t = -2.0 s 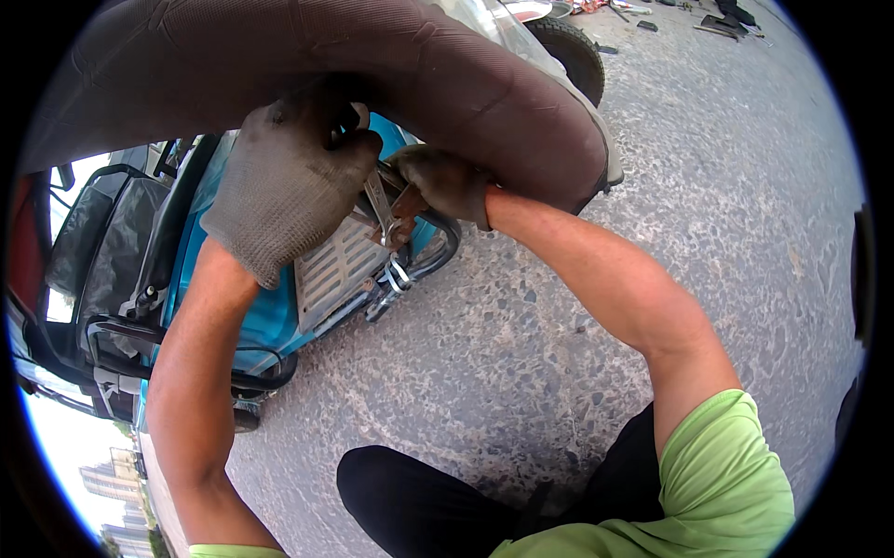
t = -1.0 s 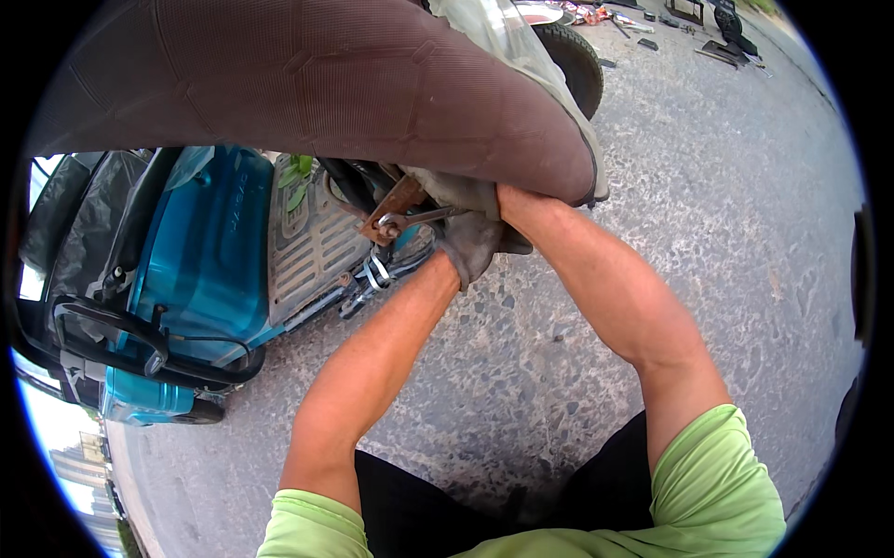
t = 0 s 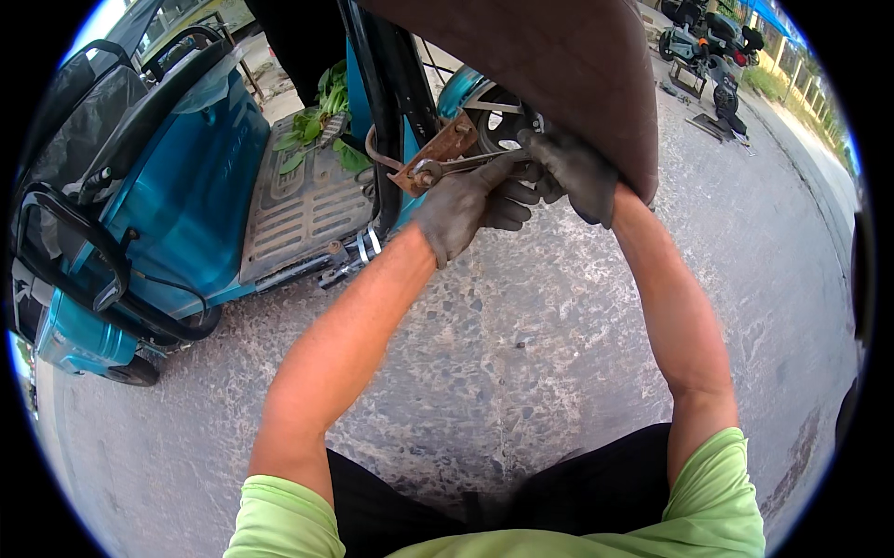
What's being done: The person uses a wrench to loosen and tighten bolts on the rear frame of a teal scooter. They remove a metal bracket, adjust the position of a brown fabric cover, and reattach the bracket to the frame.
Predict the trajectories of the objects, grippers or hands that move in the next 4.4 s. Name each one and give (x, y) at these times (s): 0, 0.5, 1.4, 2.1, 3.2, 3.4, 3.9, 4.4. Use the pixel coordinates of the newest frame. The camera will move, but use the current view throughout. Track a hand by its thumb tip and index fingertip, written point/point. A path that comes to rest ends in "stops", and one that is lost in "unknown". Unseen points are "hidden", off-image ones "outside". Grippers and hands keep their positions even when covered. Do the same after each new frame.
silver open-ended wrench: (475, 160) (476, 159) hidden (497, 173) (473, 129) (437, 170) (435, 236) (461, 201)
rusty metal bracket plate: (436, 153) (435, 155) hidden (445, 167) (457, 144) (440, 167) hidden hidden
left hand: (512, 166)/(529, 179) (381, 158)/(413, 186) (412, 169)/(423, 183) (423, 149)/(444, 169) (421, 145)/(442, 163) (415, 152)/(429, 156) (422, 170)/(431, 170) (448, 169)/(453, 159)
right hand: (523, 133)/(525, 157) (525, 124)/(531, 143) (390, 313)/(390, 306) (528, 202)/(515, 200) (540, 77)/(539, 48) (455, 149)/(453, 112) (396, 340)/(410, 330) (486, 216)/(489, 189)

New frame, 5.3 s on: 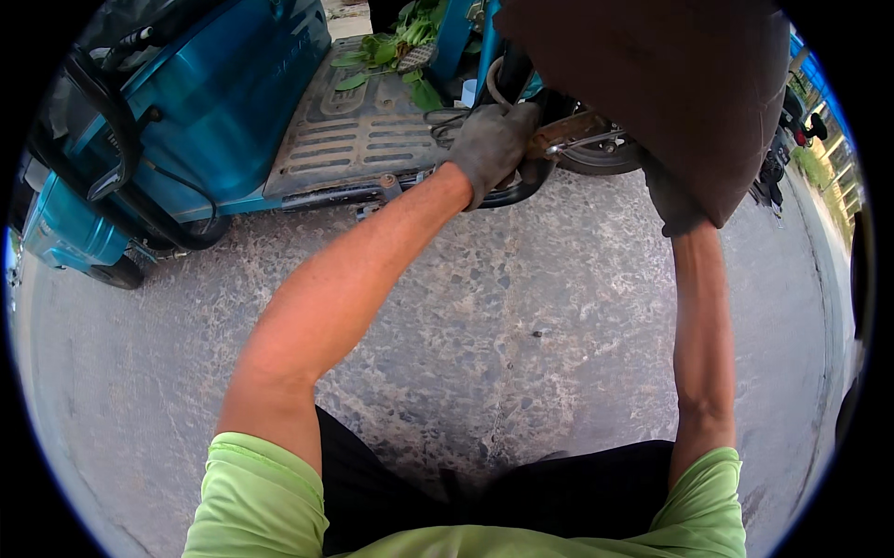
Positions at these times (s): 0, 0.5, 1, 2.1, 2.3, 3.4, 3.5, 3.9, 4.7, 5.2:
silver open-ended wrench: (590, 138) (543, 175) (489, 219) hidden hidden (568, 164) (572, 167) (596, 151) (583, 175) (596, 186)
rusty metal bracket plate: (564, 133) hidden hidden (530, 146) (531, 145) (537, 140) (538, 140) (547, 139) (547, 133) (567, 128)
left hand: (535, 117)/(526, 140) (519, 123)/(523, 141) (519, 129)/(523, 147) (536, 118)/(536, 140) (533, 121)/(536, 144) (529, 110)/(536, 136) (531, 111)/(538, 136) (536, 111)/(541, 140) (534, 105)/(539, 139) (528, 111)/(537, 138)
right hand: (646, 138)/(657, 108) (415, 319)/(443, 298) (487, 224)/(478, 215) (668, 149)/(681, 115) (618, 173)/(616, 126) (572, 183)/(573, 164) (569, 188)/(566, 172) (674, 168)/(679, 146) (638, 285)/(625, 254) (620, 290)/(594, 261)

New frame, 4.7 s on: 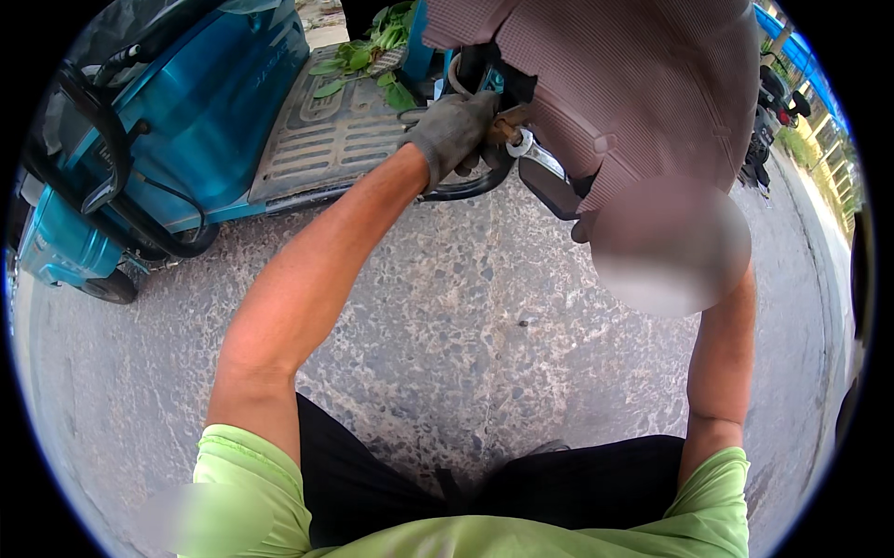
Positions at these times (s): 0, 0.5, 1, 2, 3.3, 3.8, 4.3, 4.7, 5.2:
silver open-ended wrench: (548, 160) (555, 166) (510, 246) (476, 377) stops
rusty metal bracket plate: (508, 123) (528, 117) (498, 138) (525, 121) (510, 129) stops
right hand: (610, 261)/(594, 231) (588, 263)/(556, 236) (502, 344)/(522, 318) (522, 133)/(526, 147) (509, 141)/(502, 144) (524, 139)/(513, 147) (515, 156)/(511, 141) (516, 158)/(511, 133) (521, 157)/(519, 136)

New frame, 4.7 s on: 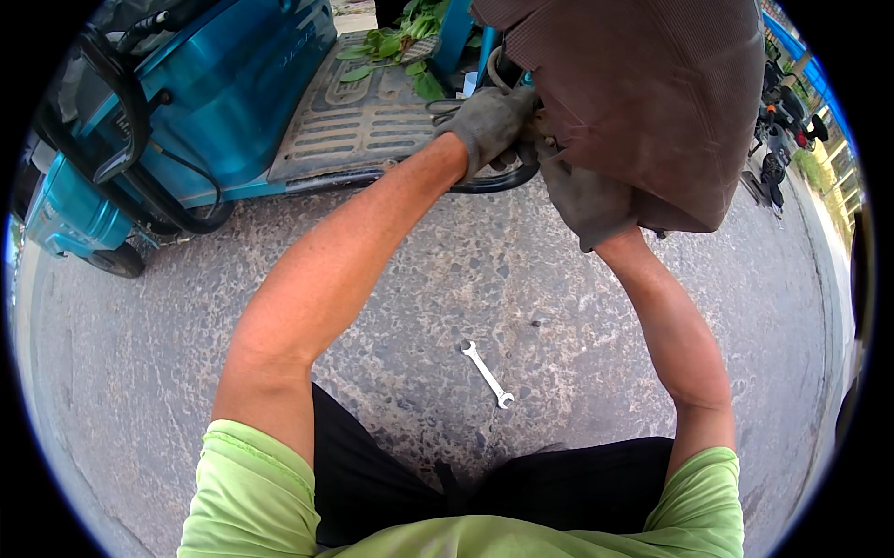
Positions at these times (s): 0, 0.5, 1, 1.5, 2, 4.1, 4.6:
left hand: (533, 92)/(536, 122) (535, 90)/(540, 121) (529, 92)/(537, 124) (528, 92)/(534, 119) (516, 86)/(525, 117) (536, 116)/(536, 119) (538, 106)/(532, 117)
right hand: (547, 156)/(544, 130) (551, 155)/(550, 134) (549, 154)/(545, 121) (549, 157)/(545, 138) (543, 169)/(535, 158) (544, 148)/(536, 144) (534, 156)/(529, 154)

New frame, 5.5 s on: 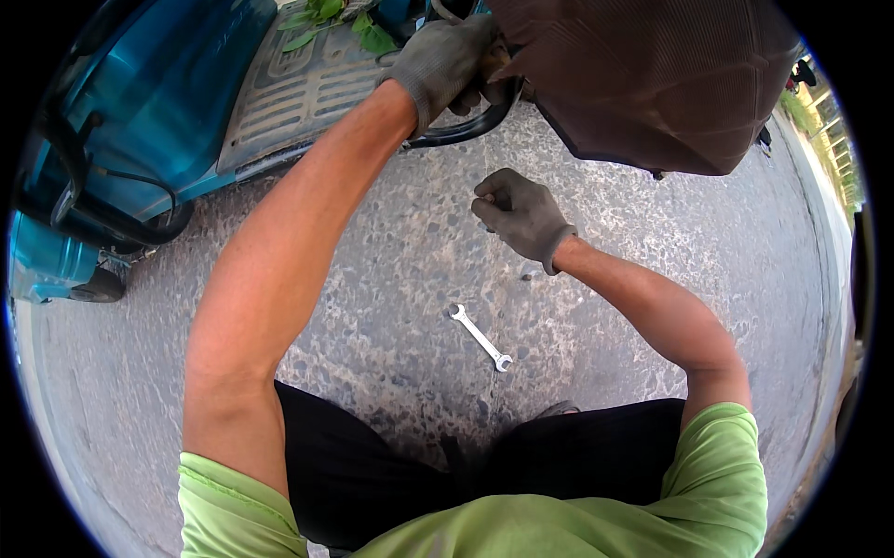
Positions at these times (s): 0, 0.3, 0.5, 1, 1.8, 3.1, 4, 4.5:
rusty metal bracket plate: (497, 60) (509, 55) (525, 52) (542, 51) (552, 45) (576, 68) (550, 89) (517, 93)
rusty U-bolt: (441, 8) (442, 9) (438, 4) (454, 8) (456, 3) (489, 1) (486, 37) (451, 39)
small rusty nut: (487, 199) (485, 233) (483, 253) (479, 294) stops
left hand: (484, 47)/(500, 64) (494, 41)/(500, 59) (494, 42)/(500, 61) (504, 34)/(515, 80) (508, 23)/(508, 30) (537, 45)/(534, 22) (516, 55)/(518, 93) (495, 48)/(494, 85)
right hand: (481, 209)/(488, 204) (472, 284)/(480, 273) (456, 303)/(466, 293) outside outside/(534, 15) (582, 24)/(562, 39) (565, 32)/(551, 60) (536, 28)/(520, 61)

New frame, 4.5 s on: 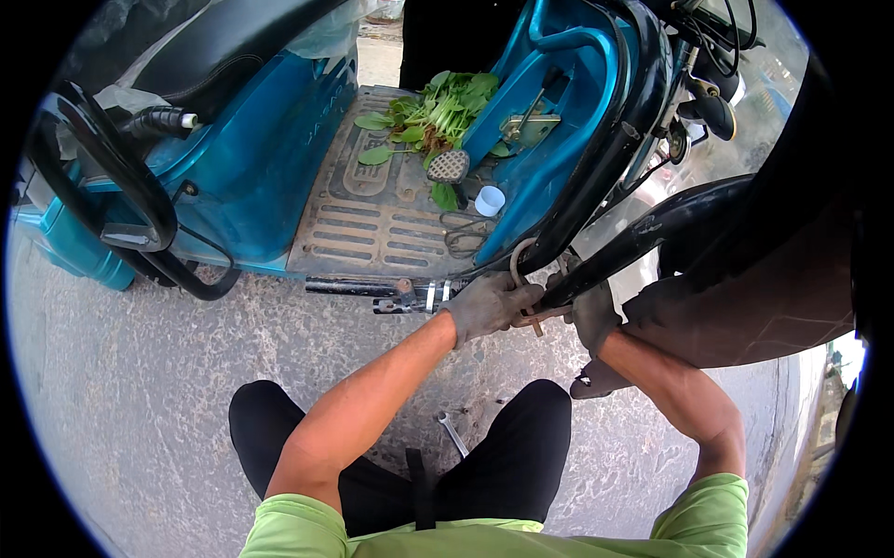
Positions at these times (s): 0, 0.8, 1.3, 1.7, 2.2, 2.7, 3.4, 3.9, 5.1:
rusty metal bracket plate: (542, 315) (546, 322) (549, 325) (551, 327) (553, 330) (568, 328) (558, 328) (560, 326) hidden
rusty U-bolt: (514, 261) (517, 261) (534, 271) (533, 268) (530, 268) (526, 261) stops
left hand: (541, 290)/(529, 304) (544, 299)/(540, 311) (554, 312)/(549, 326) (553, 308)/(545, 328) (551, 308)/(544, 323) (548, 295)/(544, 321) (531, 296)/(536, 297) (543, 279)/(539, 306) (544, 276)/(550, 309)
right hand: (572, 262)/(552, 280) (572, 265)/(553, 288) (580, 273)/(561, 293) (577, 277)/(559, 293) (589, 294)/(573, 297) (603, 298)/(586, 310) (595, 298)/(578, 302) (589, 295)/(566, 298) (616, 303)/(612, 277)

